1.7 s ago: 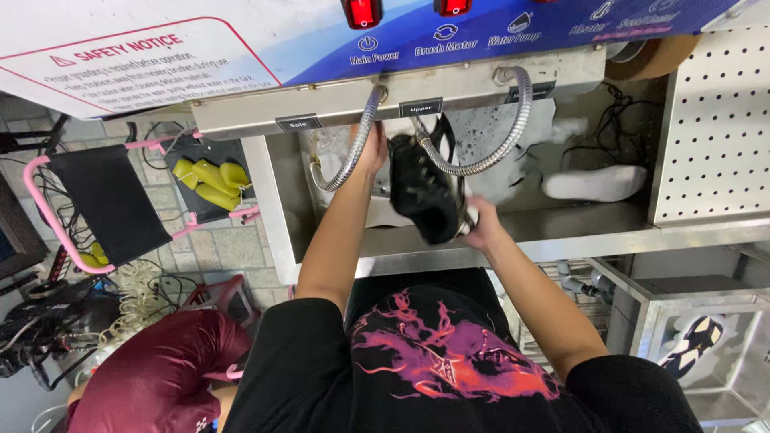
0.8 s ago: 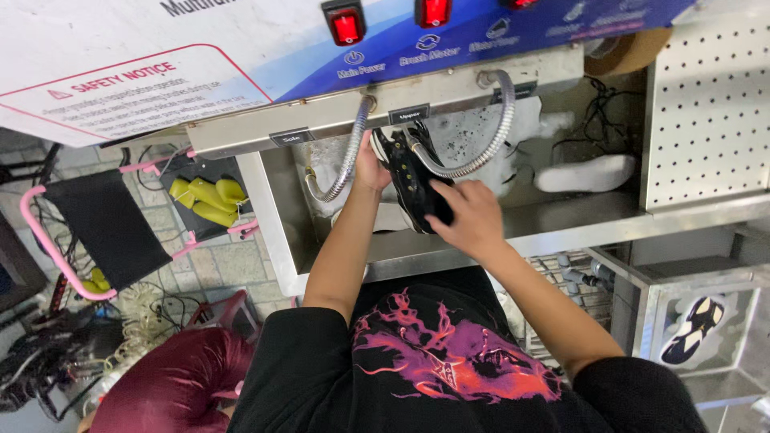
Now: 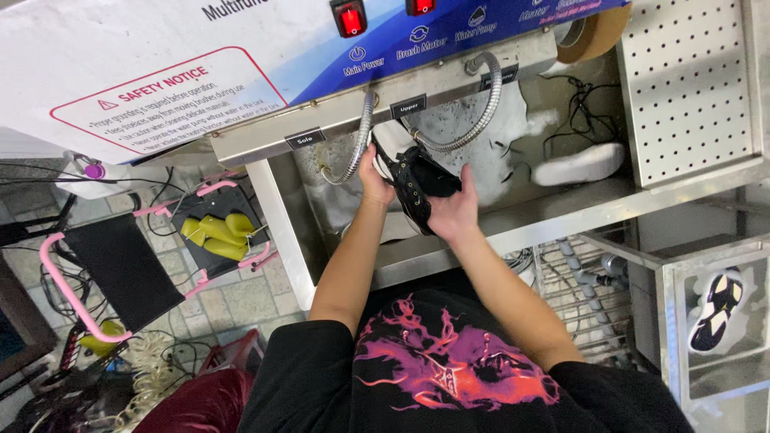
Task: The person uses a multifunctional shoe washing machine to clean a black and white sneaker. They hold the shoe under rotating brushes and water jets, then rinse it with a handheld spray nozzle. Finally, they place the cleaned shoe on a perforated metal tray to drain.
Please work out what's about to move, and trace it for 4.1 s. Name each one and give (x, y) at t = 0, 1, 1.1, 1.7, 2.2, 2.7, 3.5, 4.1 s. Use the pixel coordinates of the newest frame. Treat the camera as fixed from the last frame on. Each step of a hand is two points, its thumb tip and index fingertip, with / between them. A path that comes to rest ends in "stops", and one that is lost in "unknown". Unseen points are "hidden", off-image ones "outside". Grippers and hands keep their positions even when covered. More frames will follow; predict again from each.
black and white sneaker: (413, 174) (411, 163) (410, 159) (404, 150) (412, 156) (405, 145) (411, 145) (412, 139)
left hand: (370, 139)/(388, 126) (365, 111)/(403, 110) (363, 117)/(400, 116) (372, 137)/(401, 131) (375, 156)/(399, 140) (382, 144)/(407, 136) (361, 181)/(357, 170) (343, 216)/(336, 205)
right hand: (465, 163)/(423, 161) (406, 114)/(395, 108) (404, 116)/(392, 109) (405, 110)/(391, 107) (412, 115)/(398, 112) (391, 99)/(376, 97) (394, 94)/(382, 93) (398, 88)/(387, 87)

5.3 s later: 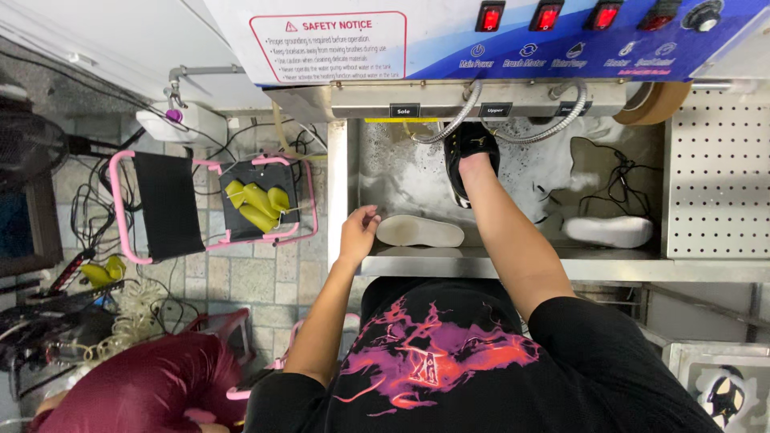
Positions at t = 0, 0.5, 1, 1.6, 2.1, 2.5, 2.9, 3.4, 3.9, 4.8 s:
black and white sneaker: (470, 152) (480, 161) (475, 178) (471, 179) (463, 173) (455, 185) (455, 185) (462, 188) (464, 188) (468, 176)
left hand: (377, 218)/(374, 208) (390, 213)/(386, 205) (446, 107)/(456, 108) (442, 107)/(452, 105) (437, 118)/(449, 116) (440, 141)/(440, 135) (449, 143)/(451, 144) (451, 152)/(448, 150) (453, 164)/(445, 147) (468, 149)/(461, 154)
right hand: (477, 105)/(467, 101) (476, 126)/(463, 115) (457, 148)/(447, 143) (452, 137)/(444, 134) (452, 124)/(440, 121) (454, 134)/(443, 133) (458, 131)/(447, 130) (465, 139)/(453, 140) (474, 142)/(456, 135) (474, 152)/(478, 150)

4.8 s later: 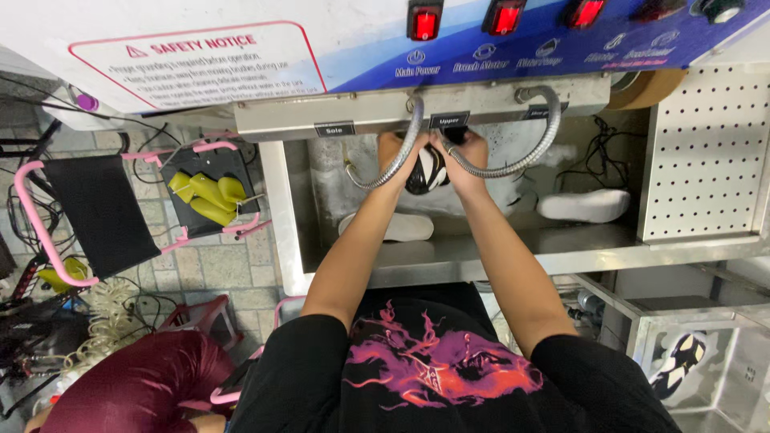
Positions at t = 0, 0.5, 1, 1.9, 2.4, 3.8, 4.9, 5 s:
black and white sneaker: (430, 165) (429, 151) (428, 160) (424, 163) (420, 153) (435, 181) (444, 174) (447, 178)
left hand: (426, 133)/(420, 137) (425, 127)/(419, 115) (413, 133)/(411, 127) (409, 158)/(396, 132) (410, 141)/(403, 125) (400, 111)/(419, 106) (406, 116)/(417, 109) (404, 118)/(417, 111)
right hand: (433, 137)/(439, 133) (449, 123)/(439, 118) (450, 130)/(433, 120) (439, 161)/(433, 137) (442, 137)/(436, 129) (432, 227)/(423, 189) (448, 129)/(430, 132) (448, 130)/(430, 133)

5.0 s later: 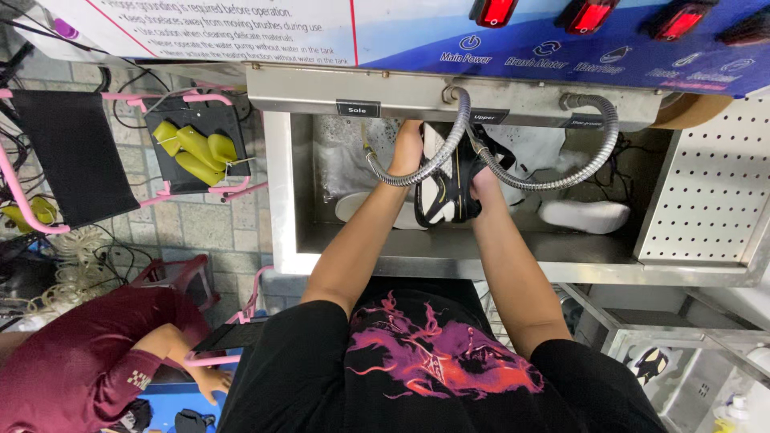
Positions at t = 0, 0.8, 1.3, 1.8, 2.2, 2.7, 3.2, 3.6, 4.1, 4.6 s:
black and white sneaker: (455, 172) (463, 168) (449, 184) (447, 173) (457, 174) (461, 175) (464, 168) (465, 158) (454, 146) (461, 161)
left hand: (420, 101)/(434, 96) (430, 100)/(441, 97) (416, 121)/(432, 108) (410, 94)/(429, 82) (416, 76)/(440, 69) (423, 85)/(439, 72) (425, 89)/(447, 88) (424, 87)/(443, 84) (418, 99)/(437, 99) (404, 103)/(426, 102)
right hand: (465, 122)/(445, 122) (478, 121)/(457, 118) (452, 162)/(446, 151) (430, 143)/(442, 121) (439, 159)/(442, 131) (449, 174)/(452, 144) (454, 126)/(454, 97) (451, 103)/(447, 73) (434, 84)/(425, 55) (441, 109)/(433, 84)

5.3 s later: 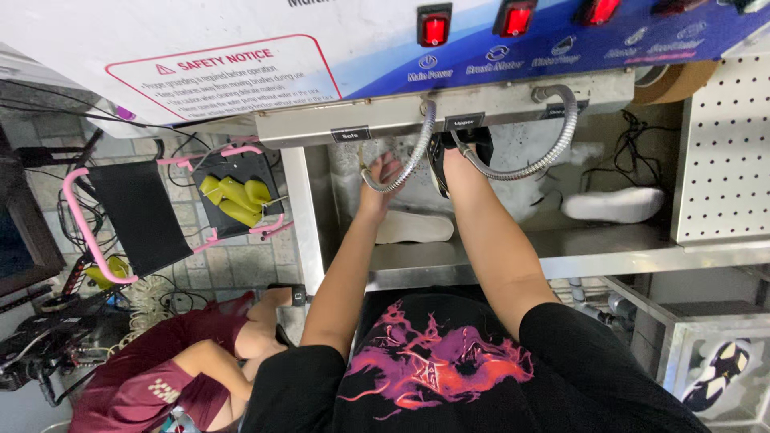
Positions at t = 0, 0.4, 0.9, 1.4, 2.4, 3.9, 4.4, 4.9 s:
black and white sneaker: (460, 154) (447, 160) (457, 180) (465, 179) (465, 171) (457, 154) (454, 155) (460, 151)
left hand: (378, 154)/(390, 148) (366, 167)/(379, 161) (396, 139)/(403, 124) (425, 109)/(433, 107) (419, 111)/(433, 119) (418, 108)/(425, 113) (395, 153)/(396, 143) (401, 170)/(399, 161)
right hand: (431, 83)/(420, 64) (423, 93)/(411, 73) (438, 133)/(424, 112) (446, 149)/(433, 129) (455, 136)/(442, 121) (447, 86)/(435, 71) stops

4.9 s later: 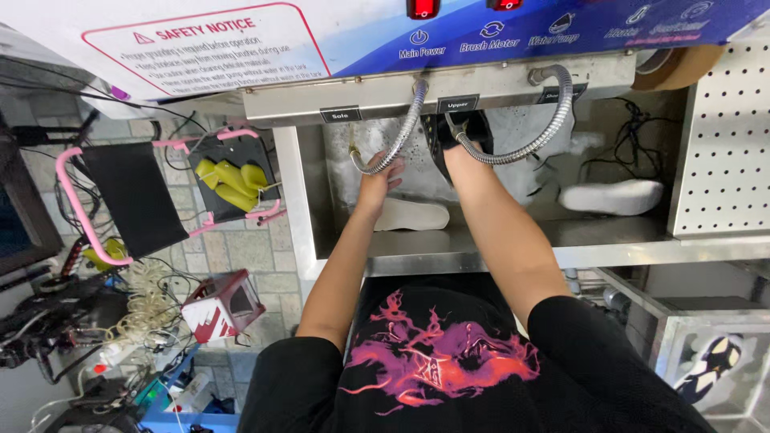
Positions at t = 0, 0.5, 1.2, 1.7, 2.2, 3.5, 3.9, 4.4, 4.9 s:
black and white sneaker: (457, 137) (446, 132) (451, 145) (440, 143) (433, 144) (449, 166) (444, 152) (442, 140) (443, 156)
left hand: (397, 157)/(397, 147) (406, 172)/(405, 154) (420, 126)/(449, 123) (408, 101)/(446, 97) (405, 95)/(436, 91) (413, 158)/(414, 131) (421, 86)/(417, 72) (408, 58)/(406, 49) (410, 98)/(409, 96)
right hand: (443, 65)/(433, 52) (442, 47)/(435, 34) (444, 83)/(436, 71) (456, 63)/(436, 57) (472, 66)/(448, 51) (459, 104)/(455, 93) (462, 91)/(453, 81) (488, 56)/(466, 53) (459, 101)/(462, 87)

